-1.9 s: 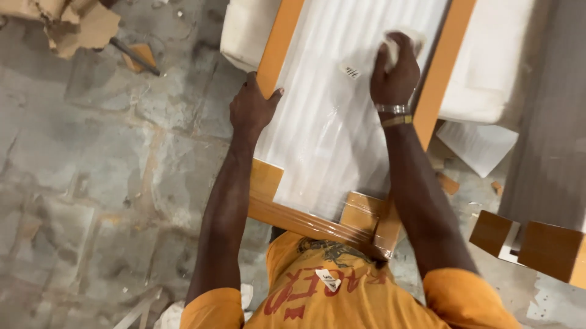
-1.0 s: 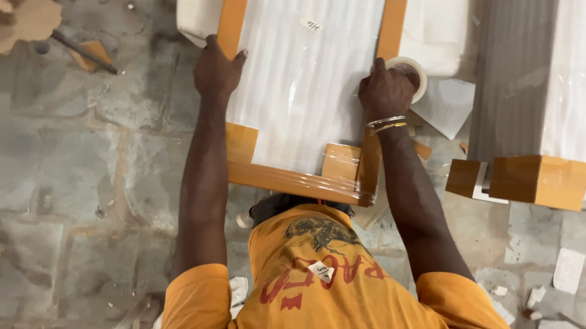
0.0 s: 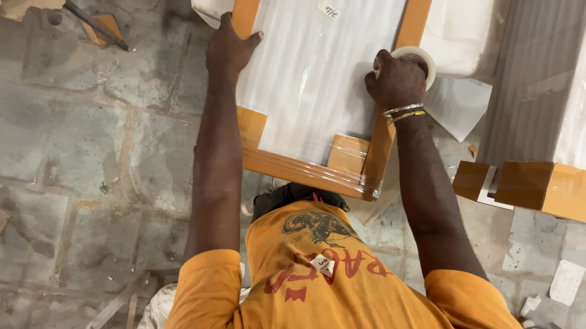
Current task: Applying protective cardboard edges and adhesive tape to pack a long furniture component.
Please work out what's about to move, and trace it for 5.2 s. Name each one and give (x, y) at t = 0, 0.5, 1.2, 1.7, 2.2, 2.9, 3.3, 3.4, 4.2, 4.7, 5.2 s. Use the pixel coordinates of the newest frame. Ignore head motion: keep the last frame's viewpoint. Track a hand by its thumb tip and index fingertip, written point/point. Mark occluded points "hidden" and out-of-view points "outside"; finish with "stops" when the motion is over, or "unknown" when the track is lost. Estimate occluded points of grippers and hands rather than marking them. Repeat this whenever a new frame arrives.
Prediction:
long foam-wrapped panel with orange edges: (322, 84) (321, 78) (323, 75) (324, 68) (324, 69) (326, 65) (328, 64) (328, 62) stops
left hand: (260, 34)/(230, 14) (236, 100)/(203, 98) (232, 100)/(216, 103) stops
right hand: (373, 75)/(380, 67) (373, 71)/(380, 65) (372, 67)/(377, 63) stops

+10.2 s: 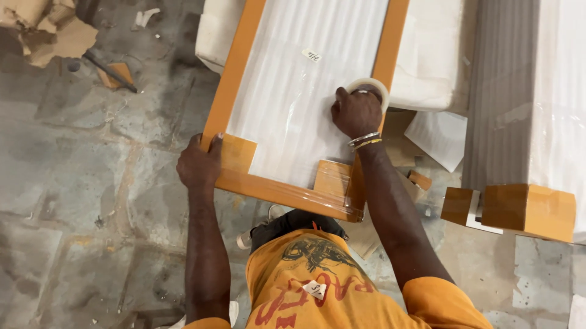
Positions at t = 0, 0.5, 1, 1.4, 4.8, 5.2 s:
long foam-wrapped panel with orange edges: (307, 96) (318, 87) (347, 74) (358, 72) (312, 24) (318, 1)
roll of clear tape: (367, 99) (387, 92) (410, 102) (440, 84) outside (434, 19)
left hand: (220, 136)/(205, 137) (231, 134)/(215, 136) (223, 150)/(217, 162) (225, 157)/(226, 176) (331, 160)/(321, 166) (322, 132)/(322, 140)
right hand: (337, 104)/(342, 102) (352, 101)/(354, 97) (379, 128)/(372, 118) (415, 111)/(407, 106) outside (409, 27)/(411, 25)

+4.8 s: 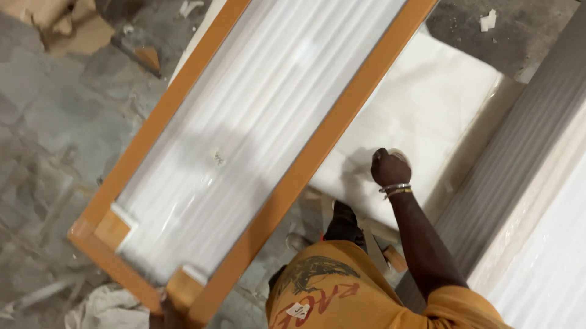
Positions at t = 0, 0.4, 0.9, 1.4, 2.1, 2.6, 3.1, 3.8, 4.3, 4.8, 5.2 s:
long foam-wrapped panel with orange edges: (255, 123) (227, 131) (211, 123) (215, 142) (193, 150) (186, 141) (209, 133) (206, 131) (202, 132) (225, 117) (259, 118)
roll of clear tape: (396, 164) (363, 188) (368, 168) (490, 257) (461, 265) (445, 270) stops
orange cardboard edge protector with foam lining: hidden hidden hidden hidden hidden hidden (6, 87) (6, 87) (119, 60) (236, 4) (217, 0)
left hand: (165, 294)/(164, 288) (156, 274)/(163, 274) (104, 246)/(103, 243) (72, 213)/(53, 213) (69, 197)/(62, 196) (72, 188)/(63, 185) (73, 202)/(64, 200) (103, 192)/(74, 193) (275, 155)/(256, 140) (228, 85)/(207, 67) (208, 40)/(202, 32)
right hand: (375, 157)/(379, 158) (348, 174)/(353, 171) (362, 154)/(363, 154) (500, 226)/(495, 207) (445, 252)/(497, 267) (251, 194)/(262, 181) (250, 139)/(255, 132) (230, 50)/(236, 5) (233, 53)/(226, 27) outside outside

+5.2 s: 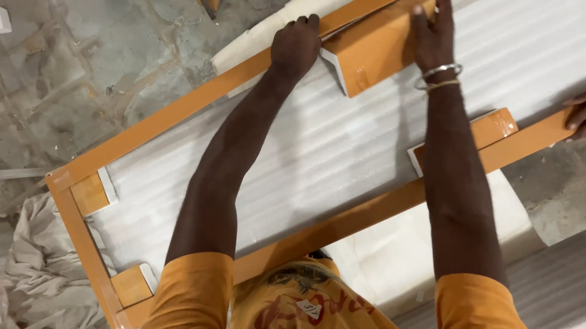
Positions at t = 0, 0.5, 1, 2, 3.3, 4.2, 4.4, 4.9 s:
long foam-wrapped panel with orange edges: (320, 146) (320, 154) (324, 151) (327, 145) (320, 108) (326, 205) (321, 194) (374, 177)
roll of clear tape: outside outside outside outside outside outside outside (446, 192)
orange cardboard edge protector with foam lining: (380, 46) (362, 46) (349, 46) (392, 57) stops
left hand: (312, 40)/(311, 30) (308, 36)/(306, 16) (300, 32)/(295, 13) (338, 87)/(317, 23) (347, 58)/(331, 3) (408, 260)/(418, 227) (437, 279)/(446, 239) (457, 181)/(467, 172)

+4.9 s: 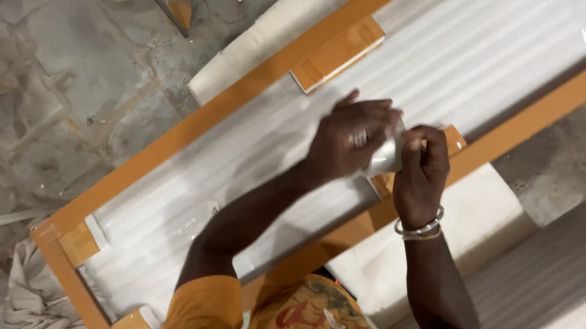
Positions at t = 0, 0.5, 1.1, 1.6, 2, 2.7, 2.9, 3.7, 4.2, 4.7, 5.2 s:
long foam-wrapped panel with orange edges: (320, 146) (320, 146) (314, 169) (268, 136) (219, 135) (219, 135) (219, 135) (219, 135) (219, 135) (219, 135) (237, 91)
roll of clear tape: (380, 146) (388, 91) (375, 104) (426, 186) (404, 192) (381, 198) (383, 212) (393, 273) outside (368, 299) hidden
left hand: (387, 135)/(391, 125) (344, 28)/(340, 11) (316, 81)/(312, 59) (339, 95)/(343, 64) (414, 190)/(429, 172) (392, 174)/(391, 175) (385, 142)/(384, 144) (342, 170)/(341, 168) (181, 228)/(196, 229) outside (64, 105)/(75, 107)
right hand: (408, 139)/(410, 128) (421, 76)/(415, 76) (384, 105)/(391, 91) (423, 180)/(416, 176) (396, 176)/(399, 160) (383, 180)/(383, 180) (354, 240)/(354, 237) outside (381, 304)/(421, 307) (268, 199)/(277, 198) (213, 203)/(210, 204)

